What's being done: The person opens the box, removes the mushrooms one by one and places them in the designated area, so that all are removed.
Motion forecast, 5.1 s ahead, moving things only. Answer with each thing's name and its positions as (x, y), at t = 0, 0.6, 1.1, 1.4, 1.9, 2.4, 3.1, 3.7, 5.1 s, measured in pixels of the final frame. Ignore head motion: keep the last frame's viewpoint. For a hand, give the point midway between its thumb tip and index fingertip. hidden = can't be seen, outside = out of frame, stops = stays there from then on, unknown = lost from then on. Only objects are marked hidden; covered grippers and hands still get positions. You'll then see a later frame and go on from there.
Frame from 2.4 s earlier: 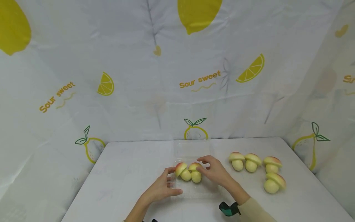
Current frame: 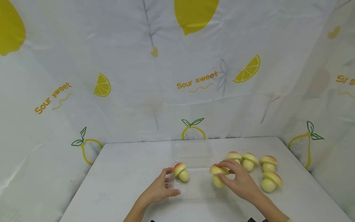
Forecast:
yellow toy mushroom with red-tinted cap: (219, 175) (233, 174) (243, 175) (247, 176) (249, 178) stops
right hand: (221, 171) (235, 170) (246, 170) (250, 171) (251, 174) (252, 174) (251, 171) (238, 166) (200, 160)

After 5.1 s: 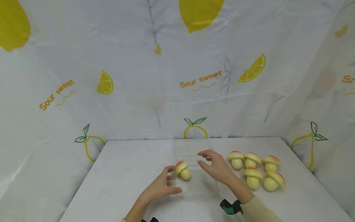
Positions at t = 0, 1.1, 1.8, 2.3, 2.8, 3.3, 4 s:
yellow toy mushroom with red-tinted cap: (183, 170) (183, 171) (183, 175) (187, 175) (192, 174) (199, 173) (212, 171)
right hand: (202, 159) (185, 166) (184, 172) (187, 170) (192, 169) (200, 168) (213, 166)

